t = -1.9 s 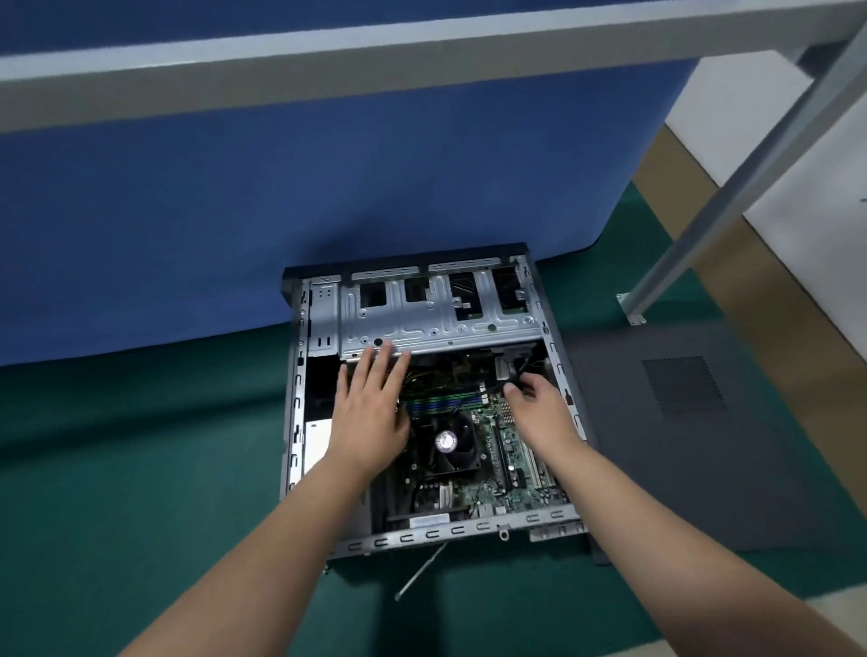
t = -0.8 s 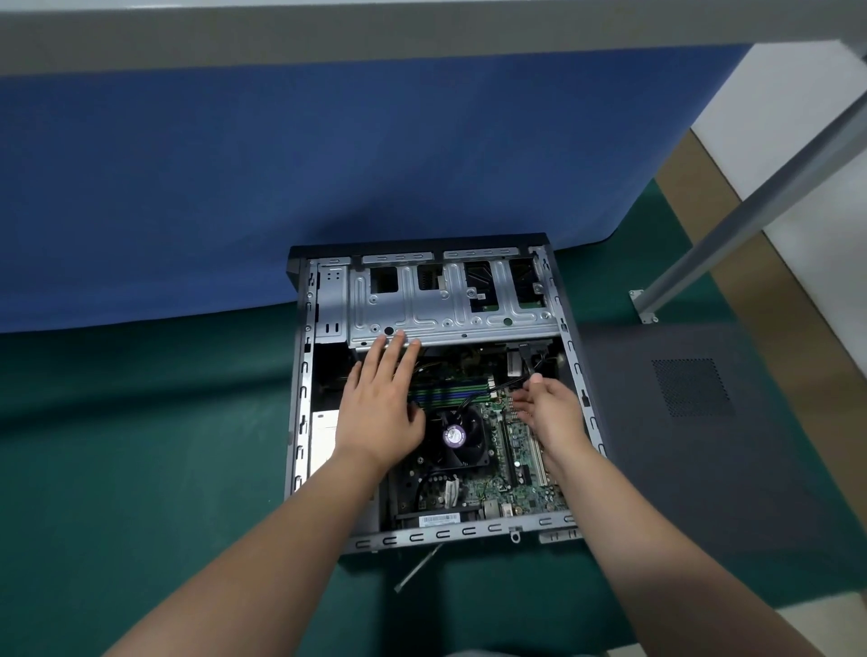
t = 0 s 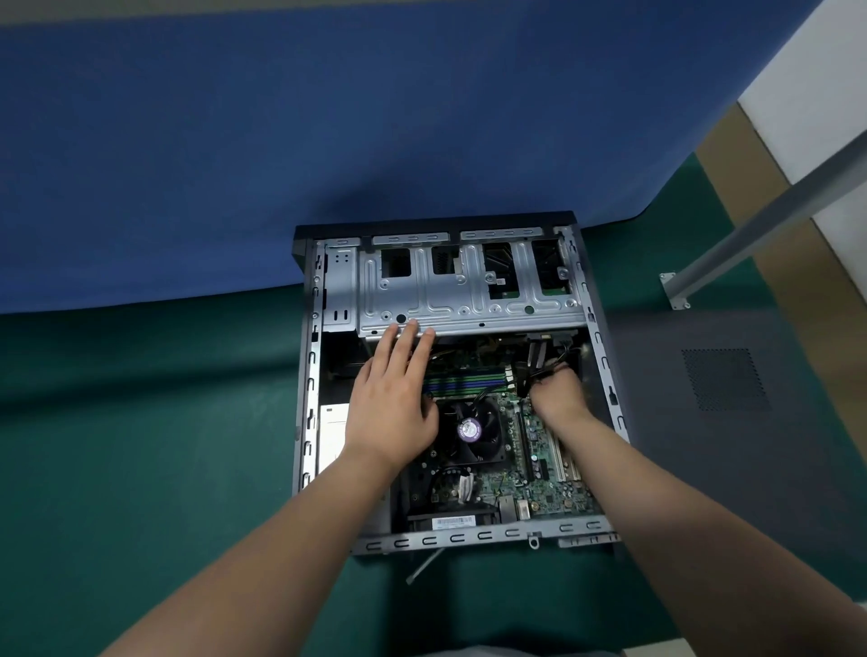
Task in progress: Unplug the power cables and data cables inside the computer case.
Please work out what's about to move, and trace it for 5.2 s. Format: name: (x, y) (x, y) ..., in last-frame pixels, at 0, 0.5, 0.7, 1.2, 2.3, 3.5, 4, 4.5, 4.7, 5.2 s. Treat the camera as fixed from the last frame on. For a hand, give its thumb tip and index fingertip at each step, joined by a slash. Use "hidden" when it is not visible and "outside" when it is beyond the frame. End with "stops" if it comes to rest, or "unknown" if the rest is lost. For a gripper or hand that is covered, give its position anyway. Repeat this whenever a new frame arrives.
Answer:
black data cable with white label: (538, 354) (543, 357) (546, 356) (540, 360) (561, 411) (633, 379) (636, 382) stops
right hand: (536, 387)/(532, 376) (537, 374)/(524, 375) (540, 377)/(537, 379) (539, 377)/(533, 374) (541, 414)/(523, 452) (598, 391)/(605, 408) (609, 353)/(607, 366) (548, 341)/(538, 363) (558, 334)/(544, 356) (561, 333)/(545, 350)

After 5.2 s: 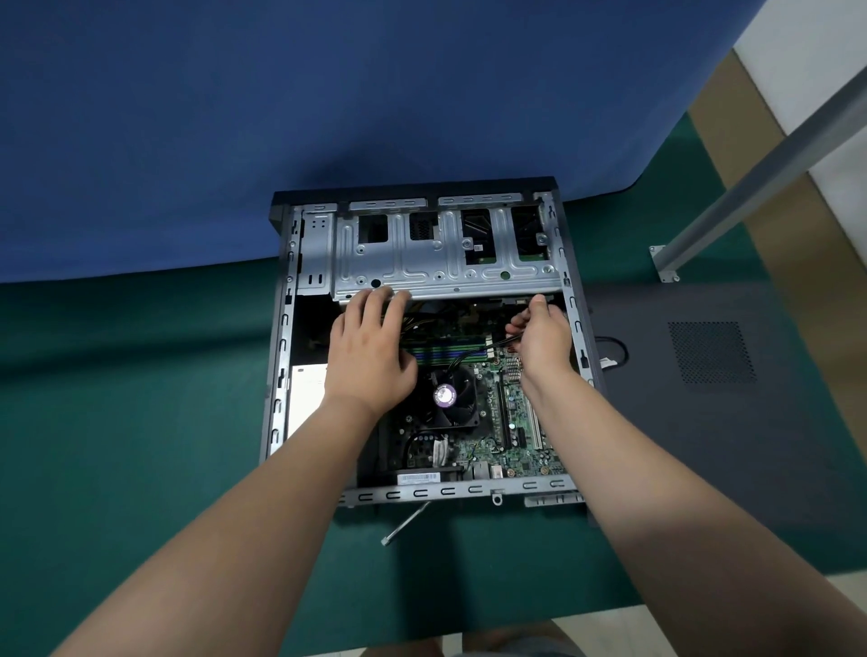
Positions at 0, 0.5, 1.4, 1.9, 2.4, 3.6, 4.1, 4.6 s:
black power cable with connectors: (508, 340) (509, 354) (492, 354) (492, 354) (492, 354) (484, 359) (503, 343) (476, 309)
left hand: (404, 357)/(400, 298) (405, 355)/(400, 298) (420, 330)/(428, 328) (437, 329)/(450, 330) (439, 315)/(449, 299) (467, 336)/(452, 322) (476, 453)/(467, 336) (433, 335)/(435, 356)
right hand: (538, 298)/(521, 315) (524, 346)/(509, 363) (510, 316)/(530, 318) (510, 314)/(532, 316) (510, 314)/(532, 316) (511, 309)/(533, 311) (536, 276)/(527, 304) (581, 308)/(554, 327)

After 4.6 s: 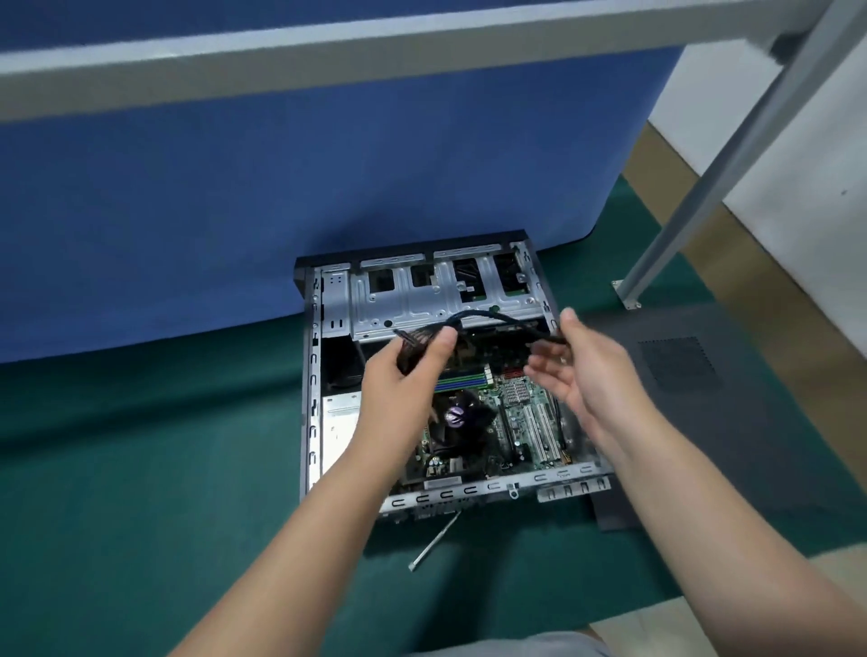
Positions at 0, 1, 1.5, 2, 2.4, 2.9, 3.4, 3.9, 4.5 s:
black power cable with connectors: (481, 317) (568, 365) (592, 371) (623, 340) (585, 370) (588, 359) (602, 390) stops
slim silver screwdriver: (433, 541) (433, 541) (433, 541) (433, 541) (433, 541) (433, 541) (433, 541) (430, 542) (447, 560)
left hand: (453, 334)/(453, 357) (527, 311)/(539, 330) (568, 322)/(577, 329) (480, 319)/(465, 293) (458, 354)/(445, 306) (452, 362)/(447, 298) (398, 426)/(397, 387) (384, 452)/(383, 422) (386, 452)/(385, 421)
right hand: (559, 315)/(540, 334) (578, 352)/(525, 405) (589, 364)/(556, 381) (622, 339)/(625, 351) (588, 379)/(592, 380) (591, 364)/(595, 337) (468, 479)/(457, 471) (426, 546)/(436, 556) (444, 551)/(444, 557)

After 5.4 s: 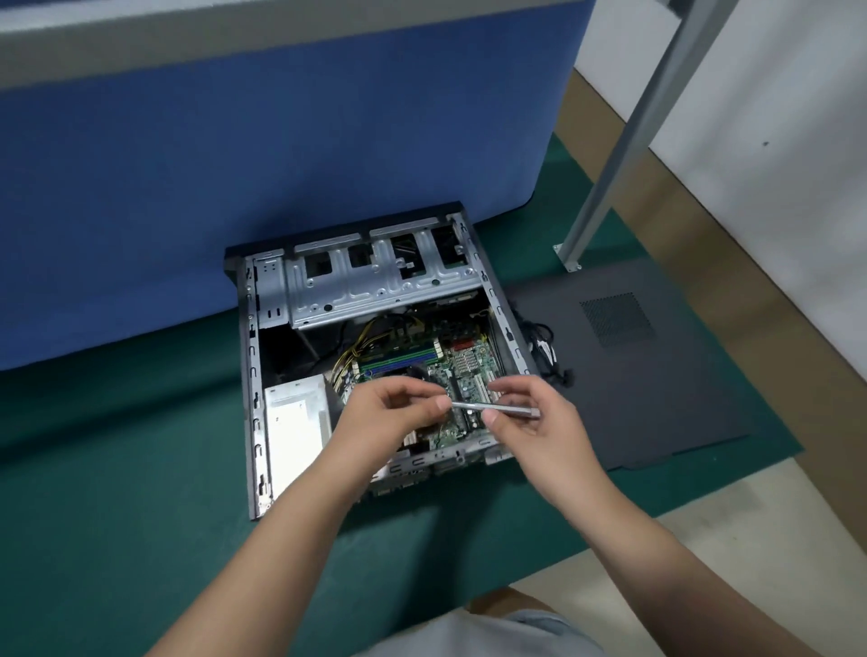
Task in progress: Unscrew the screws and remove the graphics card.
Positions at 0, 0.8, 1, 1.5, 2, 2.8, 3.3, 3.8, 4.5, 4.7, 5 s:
slim silver screwdriver: (493, 408) (489, 259) (451, 240) (417, 241) (406, 243) (393, 244) (394, 244) (399, 248) (406, 239) (414, 239) (422, 244)
left hand: (449, 405)/(448, 394) (423, 326)/(422, 322) (424, 287)/(429, 296) (419, 290)/(427, 292) (420, 289)/(426, 292) (419, 290)/(427, 294) (419, 289)/(427, 294) (420, 290)/(427, 294) (419, 294)/(424, 300) (412, 320)/(410, 330) (389, 273)/(385, 260)
right hand: (482, 411)/(485, 389) (483, 254)/(484, 257) (449, 234)/(452, 238) (415, 230)/(421, 231) (402, 229)/(410, 227) (405, 226)/(387, 231) (404, 234)/(391, 231) (393, 232)/(404, 225) (412, 230)/(405, 230) (417, 233)/(410, 234) (422, 246)/(418, 242)

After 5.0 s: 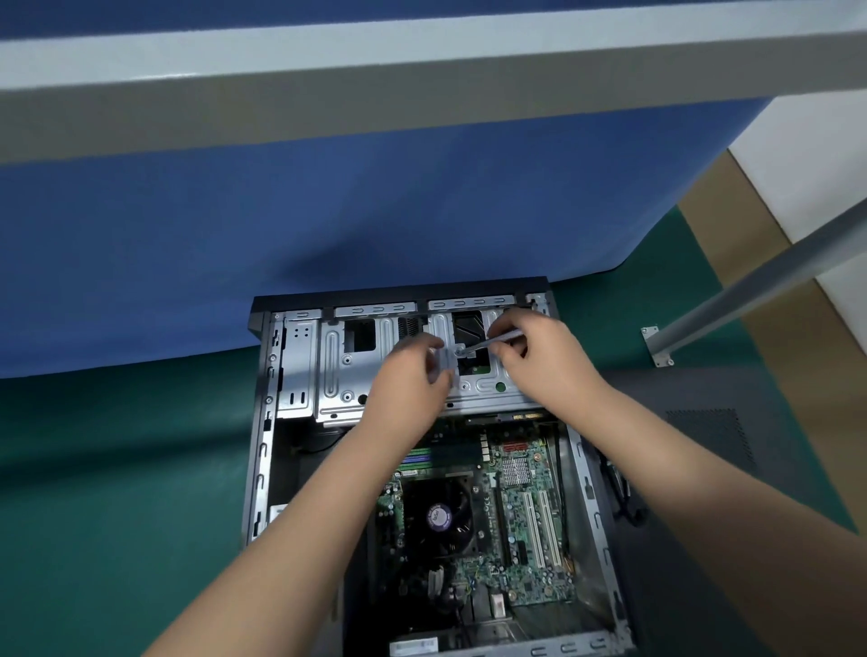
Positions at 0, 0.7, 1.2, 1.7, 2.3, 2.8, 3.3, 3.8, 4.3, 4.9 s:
slim silver screwdriver: (493, 340) (530, 368) (603, 509) (663, 551) (640, 456) (638, 459) (612, 358) (563, 334) (543, 333) (541, 334)
small silver screw: (462, 352) (478, 359) (559, 508) (615, 533) hidden hidden hidden hidden hidden hidden
left hand: (445, 368)/(443, 347) (477, 361)/(480, 359) (573, 525)/(577, 523) (643, 571)/(625, 543) (499, 407)/(496, 412) (501, 384)/(500, 390) stops
right hand: (494, 343)/(489, 337) (519, 367)/(523, 365) (561, 507)/(557, 522) (618, 555)/(601, 547) (648, 473)/(649, 491) (641, 477)/(633, 470) (621, 362)/(612, 356) (574, 324)/(571, 322) (543, 312)/(551, 311) (542, 320)/(550, 317)

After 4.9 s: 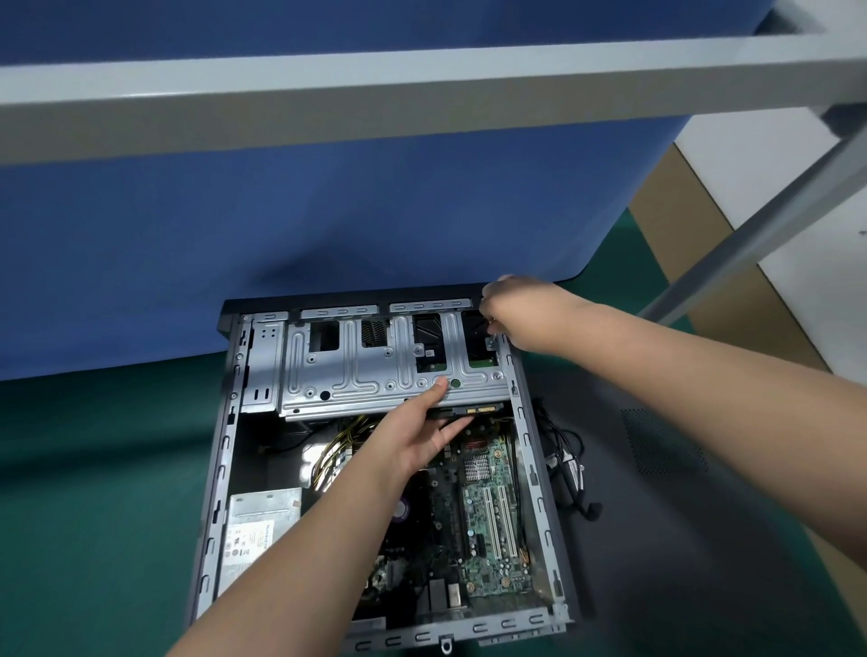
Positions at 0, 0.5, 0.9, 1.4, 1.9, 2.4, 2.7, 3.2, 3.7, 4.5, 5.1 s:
slim silver screwdriver: (492, 333) (492, 336) (495, 334) (493, 334) (493, 331) (494, 329) (493, 335) (495, 328) (499, 330) (493, 335) (506, 323)
right hand: (492, 320)/(500, 318) (521, 312)/(505, 325) (496, 320)/(513, 320) (507, 315)/(503, 314) (497, 322)/(498, 309) (507, 313)/(505, 312) (508, 320)/(493, 314) (522, 313)/(508, 317) (516, 314)/(514, 319) (504, 320)/(496, 314) (509, 311)/(511, 314)

